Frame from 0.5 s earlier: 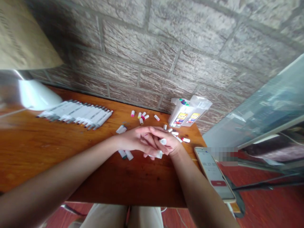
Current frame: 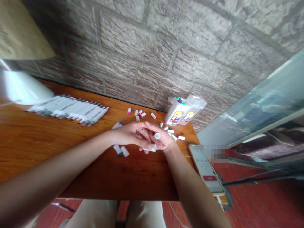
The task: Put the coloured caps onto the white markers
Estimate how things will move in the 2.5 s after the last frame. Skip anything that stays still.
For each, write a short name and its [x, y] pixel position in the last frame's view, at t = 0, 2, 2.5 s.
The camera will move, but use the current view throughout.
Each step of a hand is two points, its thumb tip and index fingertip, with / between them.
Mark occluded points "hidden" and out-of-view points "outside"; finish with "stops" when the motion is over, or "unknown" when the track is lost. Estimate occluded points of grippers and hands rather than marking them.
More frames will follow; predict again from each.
white cap with teal end: [157, 136] [153, 134] [148, 136]
white cap with pale end: [152, 148] [146, 151] [144, 152]
left hand: [155, 152]/[154, 144] [154, 151]/[152, 148] [149, 152]/[148, 148]

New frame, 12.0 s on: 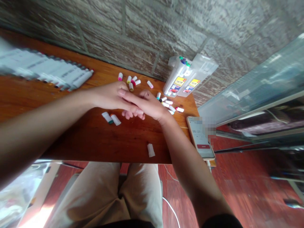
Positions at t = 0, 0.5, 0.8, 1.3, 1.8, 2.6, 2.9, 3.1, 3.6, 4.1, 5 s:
white cap with teal end: hidden [145, 98] [151, 86] [141, 80] [132, 69] [124, 56] [126, 51] [130, 58] [128, 59] [122, 56] [119, 50]
white cap with pale end: [151, 150] [151, 150] [151, 150] [151, 150] [149, 152] [142, 68] [132, 88] [134, 96] [130, 95] [123, 92] [123, 92]
white cap with dark green end: [108, 118] [108, 118] [108, 118] [108, 118] [108, 118] [108, 118] [108, 118] [108, 118] [108, 118] [108, 122] [114, 101]
left hand: [141, 114]/[139, 114] [149, 96]/[134, 106] [149, 96]/[148, 86] [146, 84]/[146, 85] [130, 58]/[136, 78] [121, 48]/[125, 60] [125, 52]/[126, 60] [129, 56]/[133, 66] [132, 64]/[131, 70] [128, 59]/[126, 64] [125, 55]/[125, 59]
right hand: [118, 89]/[128, 117] [136, 69]/[135, 100] [152, 58]/[139, 83] [151, 58]/[133, 75] [149, 146]/[145, 143] [149, 67]/[152, 70] [135, 90]/[136, 89] [136, 98]/[133, 94] [132, 95]/[133, 90] [91, 136]/[101, 126] [105, 104]/[107, 97]

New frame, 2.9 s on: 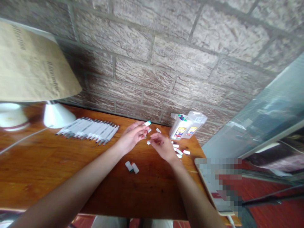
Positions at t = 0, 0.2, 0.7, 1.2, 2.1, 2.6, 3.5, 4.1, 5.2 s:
white cap with teal end: [148, 124] [149, 126] [148, 126] [144, 124] [143, 121] [143, 121] [150, 129] [158, 141] [160, 148]
white cap with pale end: [149, 142] [150, 147] [149, 149] [148, 151] [148, 151] [148, 151] [148, 151] hidden hidden
white cap with dark green end: [129, 167] [129, 167] [129, 167] [129, 171] [136, 152] [154, 139] [152, 143] hidden hidden
left hand: [149, 127]/[146, 125] [150, 128]/[150, 128] [151, 130]/[149, 130] [149, 127]/[145, 126] [147, 126]/[145, 124] [147, 125]/[144, 123] [155, 136]/[151, 132] [161, 145]/[158, 141] [162, 151]/[158, 149]
right hand: [150, 141]/[150, 139] [150, 146]/[148, 143] [148, 145]/[148, 140] [118, 187]/[124, 175] [132, 157]/[131, 150] [150, 141]/[152, 135] [151, 146]/[148, 142] [145, 151]/[146, 153] [143, 155]/[142, 152]

